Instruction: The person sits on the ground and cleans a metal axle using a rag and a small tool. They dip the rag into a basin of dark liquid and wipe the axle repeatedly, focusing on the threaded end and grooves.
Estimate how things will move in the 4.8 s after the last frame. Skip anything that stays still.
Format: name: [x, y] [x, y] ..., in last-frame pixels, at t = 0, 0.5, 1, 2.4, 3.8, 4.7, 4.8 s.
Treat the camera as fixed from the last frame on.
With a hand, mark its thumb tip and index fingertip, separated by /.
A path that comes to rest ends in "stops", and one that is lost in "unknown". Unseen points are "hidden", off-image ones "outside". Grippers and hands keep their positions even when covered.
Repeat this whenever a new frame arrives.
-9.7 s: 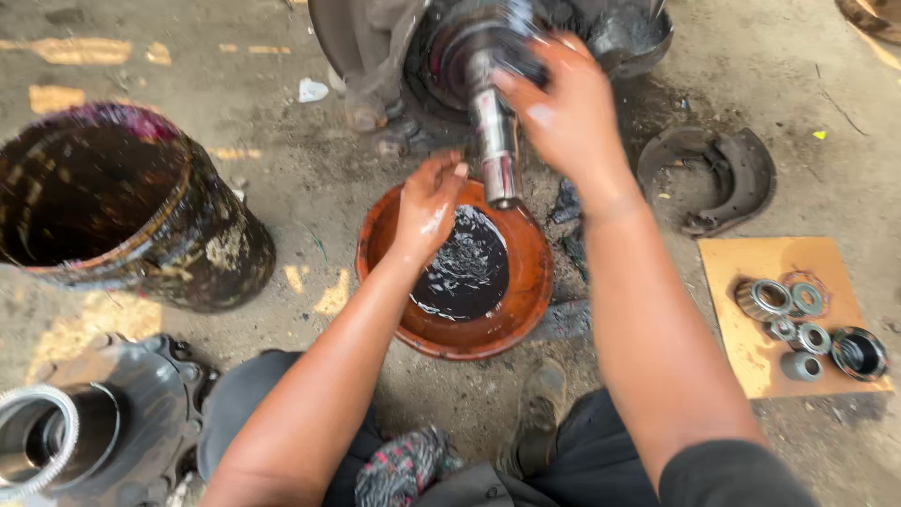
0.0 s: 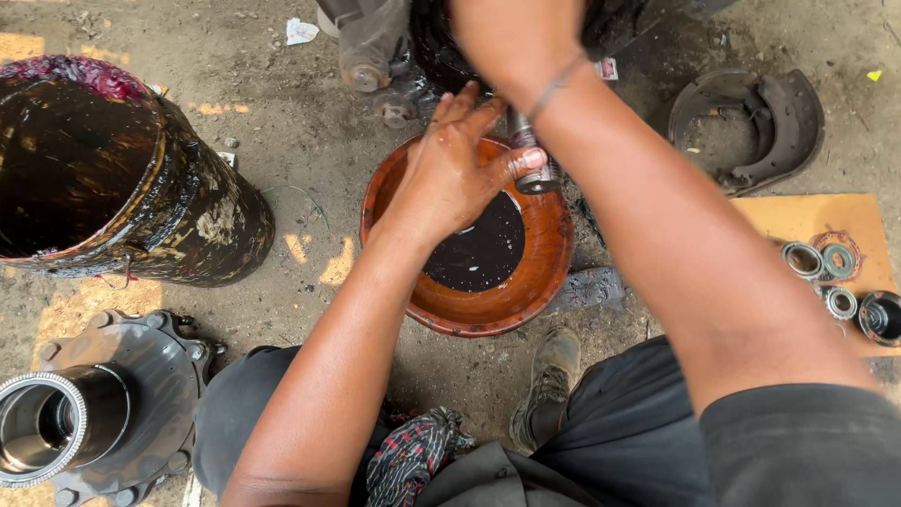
dark oil-soaked rag: hidden hidden hidden hidden outside [430, 18] [439, 43]
left hand: [540, 165]/[501, 89] [540, 163]/[497, 82] [539, 163]/[497, 79] [545, 140]/[505, 84] [468, 33]/outside [431, 82]/[417, 24] [438, 97]/[426, 41]

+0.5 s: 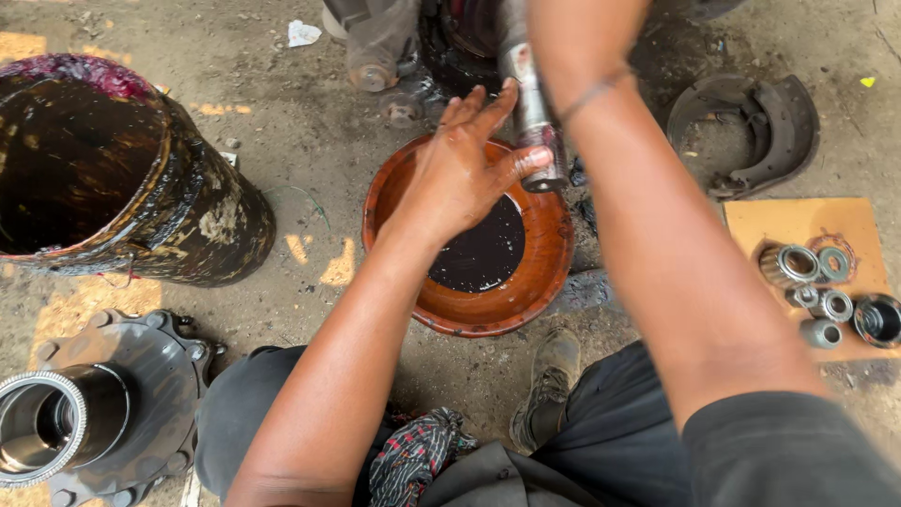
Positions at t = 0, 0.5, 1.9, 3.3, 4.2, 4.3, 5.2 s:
dark oil-soaked rag: hidden hidden hidden [495, 1] [442, 21] [449, 46] [463, 59]
left hand: [549, 166]/[507, 85] [547, 165]/[507, 82] [554, 143]/[516, 87] [480, 37]/outside [440, 85]/[428, 27] [447, 100]/[436, 44] [448, 87]/[437, 67]

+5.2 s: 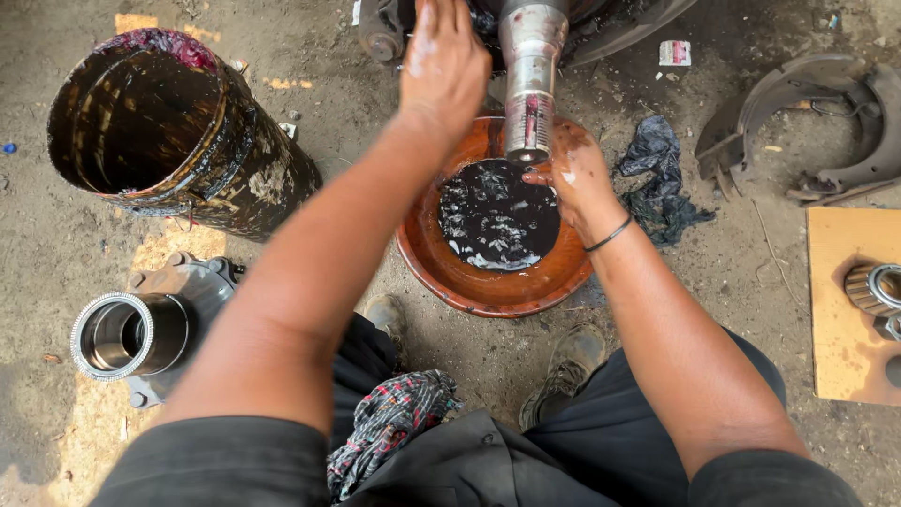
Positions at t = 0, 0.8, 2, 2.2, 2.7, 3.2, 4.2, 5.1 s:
dark oil-soaked rag: [483, 25] hidden hidden hidden [462, 66] [422, 34] [437, 26] [461, 41]
left hand: [467, 55]/[458, 36] [432, 64]/[429, 56] [486, 80]/[473, 55] [504, 89]/[493, 48] [453, 99]/[453, 55] [412, 66]/[393, 68] [422, 72]/[413, 102] [385, 22]/[366, 20]
right hand: [542, 122]/[531, 121] [542, 116]/[526, 125] [547, 150]/[545, 132] [537, 139]/[533, 124] [476, 85]/[484, 34] [452, 51]/outside [460, 44]/outside [477, 69]/[462, 20]

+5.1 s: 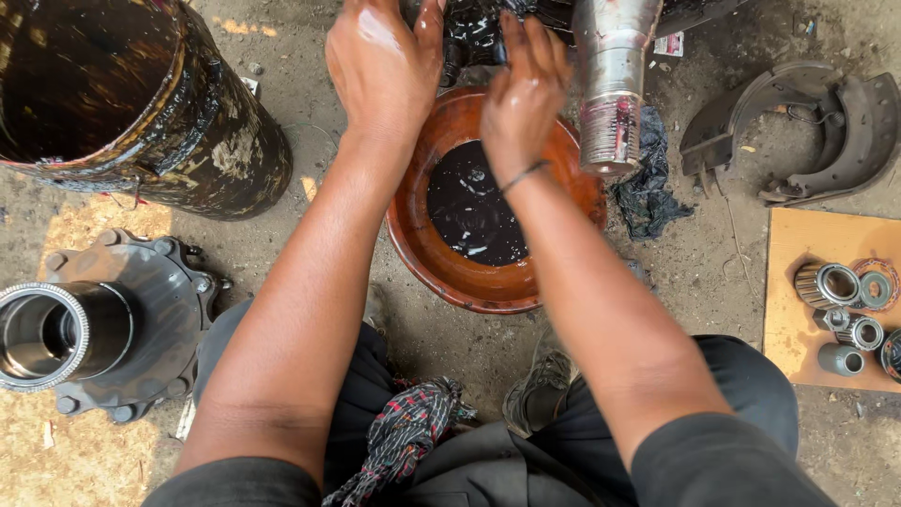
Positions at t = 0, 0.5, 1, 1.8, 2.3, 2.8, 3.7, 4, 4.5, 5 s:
dark oil-soaked rag: [504, 31] [503, 27] [489, 28] [512, 23] [477, 11] [544, 28] [533, 23] [461, 20] [535, 33] [505, 19]
left hand: [434, 0]/outside [437, 2]/outside [437, 2]/[402, 0] [435, 2]/outside [436, 4]/[403, 6] [438, 3]/[405, 5] outside/[402, 6] [431, 7]/outside [428, 7]/outside [425, 5]/[393, 10]
right hand: [516, 65]/[510, 7] [522, 59]/[510, 7] [512, 54]/[498, 4] [531, 83]/[515, 36] [487, 41]/[488, 2] [543, 85]/[537, 48] [529, 83]/[526, 36] [484, 39]/outside [531, 88]/[523, 44] [499, 69]/[493, 15]

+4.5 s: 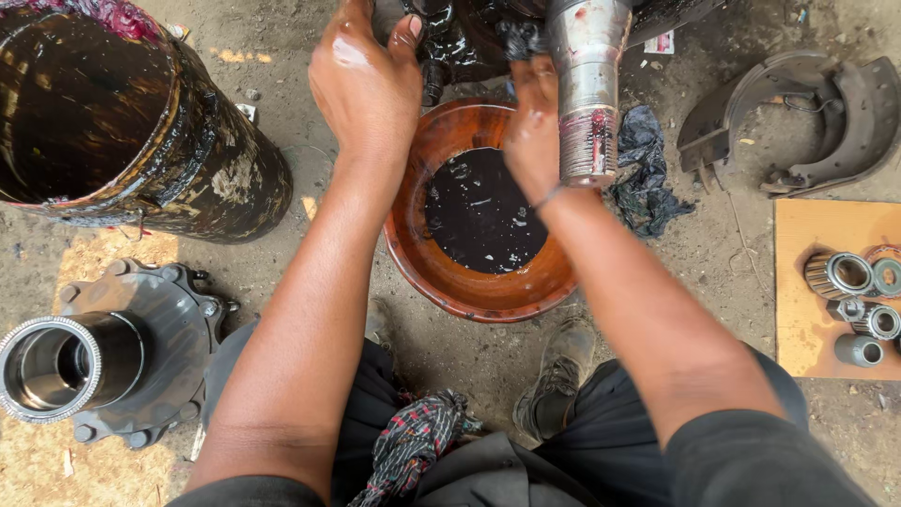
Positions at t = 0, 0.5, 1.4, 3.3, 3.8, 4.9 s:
dark oil-soaked rag: [522, 38] [491, 25] [511, 233] hidden outside outside
left hand: [413, 20]/[376, 4] [409, 18]/[379, 25] [413, 33]/[379, 16] [595, 150]/[566, 85] [591, 155]/[573, 89] [587, 147]/[576, 72]
right hand: [521, 92]/[510, 49] [488, 75]/[479, 22] [501, 261]/[504, 241] unknown

